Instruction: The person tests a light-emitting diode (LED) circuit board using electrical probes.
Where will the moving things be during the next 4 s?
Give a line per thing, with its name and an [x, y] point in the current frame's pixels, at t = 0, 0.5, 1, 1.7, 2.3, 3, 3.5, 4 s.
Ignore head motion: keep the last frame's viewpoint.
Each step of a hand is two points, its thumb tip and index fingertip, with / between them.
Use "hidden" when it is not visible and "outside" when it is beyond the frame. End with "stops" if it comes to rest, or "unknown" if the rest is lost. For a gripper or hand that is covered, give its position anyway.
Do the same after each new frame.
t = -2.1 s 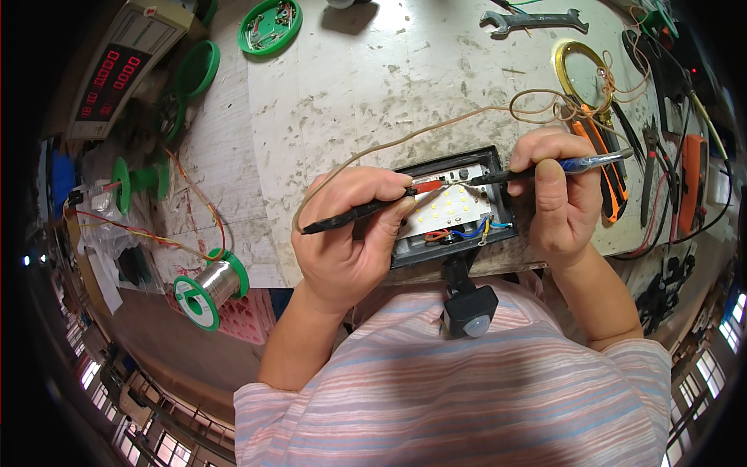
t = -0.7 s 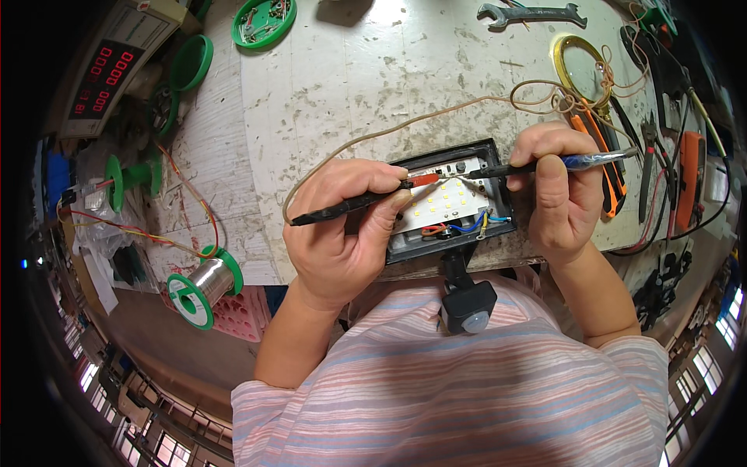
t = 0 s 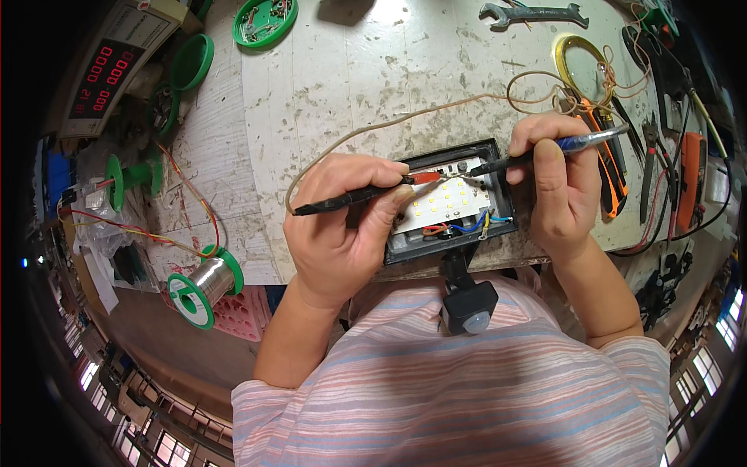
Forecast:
red-tipped test probe with black taped handle: [363, 195] [365, 180] [367, 197] [371, 207] [373, 211] [370, 205] [363, 208] [321, 200]
black test probe with blue taped handle: [551, 149] [551, 156] [558, 175] [560, 174] [559, 170] [559, 175] [560, 175] [569, 174]
left hand: [406, 190]/[388, 177] [408, 185]/[389, 170] [413, 192]/[399, 180] [415, 194]/[402, 185] [411, 197]/[401, 188] [412, 191]/[401, 184] [412, 195]/[395, 187] [378, 199]/[330, 169]
right hand: [542, 149]/[531, 133] [527, 155]/[521, 146] [499, 180]/[501, 171] [501, 179]/[504, 170] [505, 172]/[506, 166] [496, 177]/[502, 170] [497, 176]/[504, 168] [515, 176]/[522, 162]

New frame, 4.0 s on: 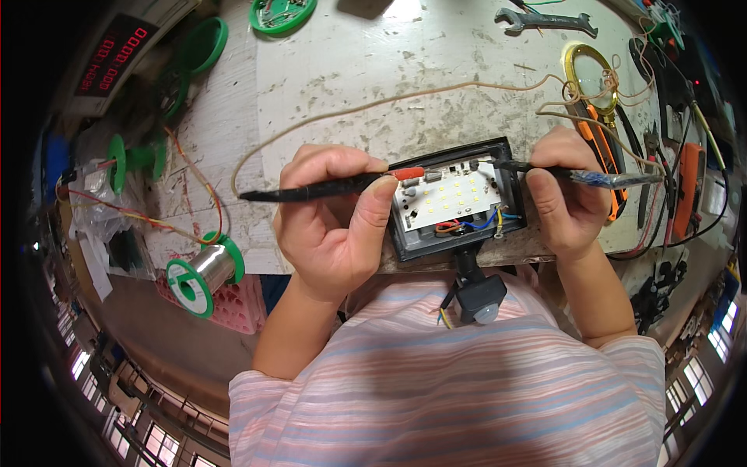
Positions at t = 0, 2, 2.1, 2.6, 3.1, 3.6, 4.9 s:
red-tipped test probe with black taped handle: [334, 187] [338, 205] [341, 206] [339, 205] [340, 204] [342, 208] [398, 301]
black test probe with blue taped handle: [574, 175] [544, 187] [544, 199] [514, 217] [512, 215] [512, 212] [524, 269]
left hand: [390, 189]/[346, 156] [381, 213]/[355, 190] [383, 214]/[358, 191] [384, 213]/[358, 188] [383, 213]/[357, 188] [384, 216]/[358, 192] [419, 266]/[406, 272]
right hand: [523, 174]/[530, 161] [509, 193]/[519, 177] [495, 204]/[509, 190] [456, 226]/[477, 213] [454, 227]/[474, 212] [454, 224]/[473, 209] [464, 259]/[480, 251]

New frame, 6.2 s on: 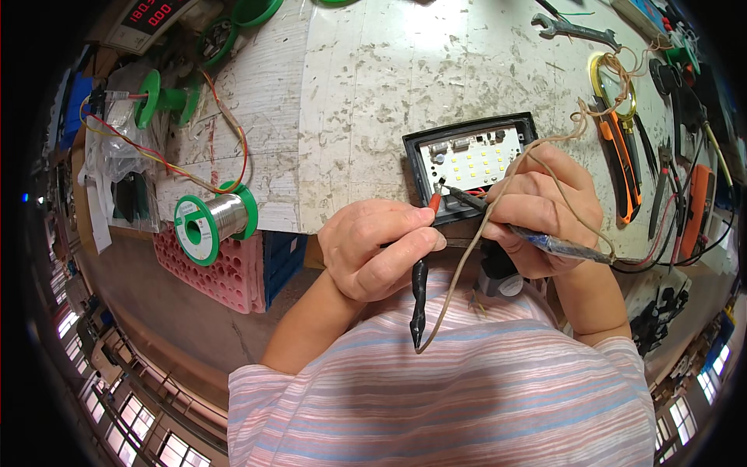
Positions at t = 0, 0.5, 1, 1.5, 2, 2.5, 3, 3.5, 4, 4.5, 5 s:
red-tipped test probe with black taped handle: [420, 269] [420, 269] [420, 268] [420, 267] [413, 261] [410, 260] [408, 258] [394, 250] [413, 162] [411, 152] [411, 145]
black test probe with blue taped handle: [530, 235] [525, 237] [524, 238] [518, 243] [526, 235] [522, 238] [521, 239] [555, 227] [588, 155] [579, 141] [579, 139]
left hand: [445, 239]/[436, 233] [443, 239]/[436, 233] [442, 238]/[436, 233] [442, 235]/[437, 230] [434, 227]/[429, 222] [434, 225]/[426, 220] [436, 228]/[424, 220] [433, 223]/[416, 206] [459, 160]/[443, 138] [456, 155]/[442, 132] [454, 151]/[440, 125]
right hand: [475, 224]/[492, 213] [472, 224]/[491, 212] [474, 233]/[490, 211] [480, 242]/[486, 216] [479, 233]/[491, 212] [480, 234]/[488, 211] [480, 238]/[488, 213] [503, 223]/[522, 202] [560, 151]/[558, 144] [553, 136]/[546, 135] [552, 133]/[548, 130]

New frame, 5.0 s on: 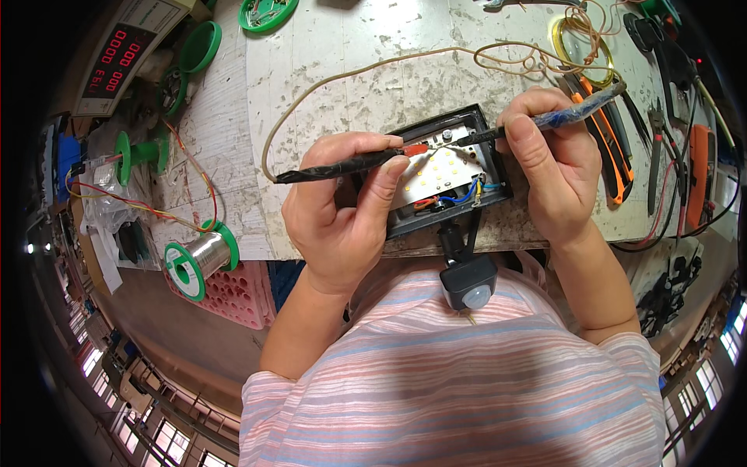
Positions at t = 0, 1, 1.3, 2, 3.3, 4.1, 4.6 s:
red-tipped test probe with black taped handle: [353, 165] [354, 159] [352, 160] [355, 156] stops

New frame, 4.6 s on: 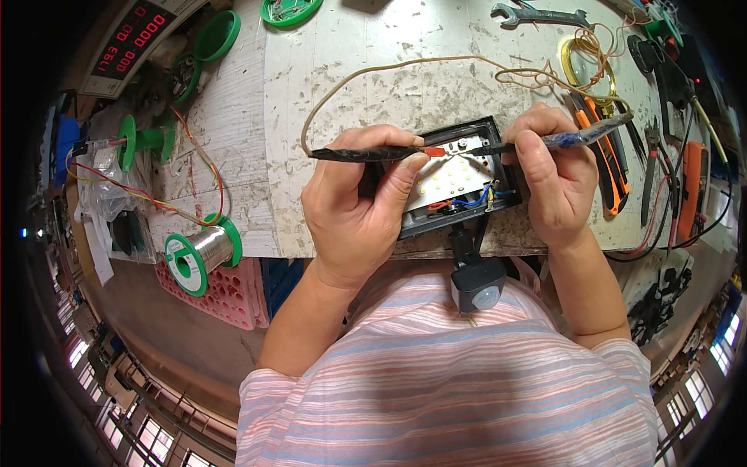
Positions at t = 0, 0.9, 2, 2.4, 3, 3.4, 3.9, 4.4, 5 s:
red-tipped test probe with black taped handle: [377, 154] hidden [375, 151] [375, 151] [376, 151] [374, 151] [379, 156] [335, 201] [336, 203]
black test probe with blue taped handle: [553, 140] [553, 139] [552, 141] [553, 140] [553, 141] [552, 141] [557, 149] [579, 173] [572, 161]
right hand: [519, 134]/[511, 137] [517, 134]/[510, 137] [517, 134]/[511, 137] [517, 134]/[510, 138] [515, 135]/[509, 138] [514, 135]/[507, 136] [518, 142]/[515, 146] [541, 165]/[540, 162] [537, 156]/[550, 138]

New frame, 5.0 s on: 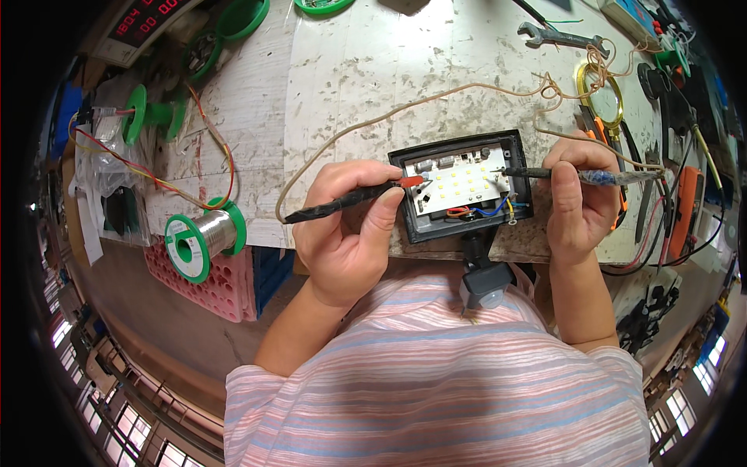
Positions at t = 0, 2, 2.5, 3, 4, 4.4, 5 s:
red-tipped test probe with black taped handle: [356, 196] [358, 180] [359, 183] [361, 182] [352, 188] [351, 188] [351, 195]
black test probe with blue taped handle: [581, 176] [569, 157] [573, 157] [572, 154] stops
left hand: [400, 192]/[381, 173] [397, 181]/[382, 164] [399, 181]/[388, 165] [401, 181]/[387, 165] [387, 186]/[375, 170] [390, 184]/[379, 169] [394, 186]/[380, 173]
right hand: [550, 169]/[563, 153] [540, 147]/[532, 149] [545, 147]/[538, 149] [545, 146]/[536, 148] [532, 147]/[526, 148] [540, 143]/[529, 148] [542, 143]/[531, 145]

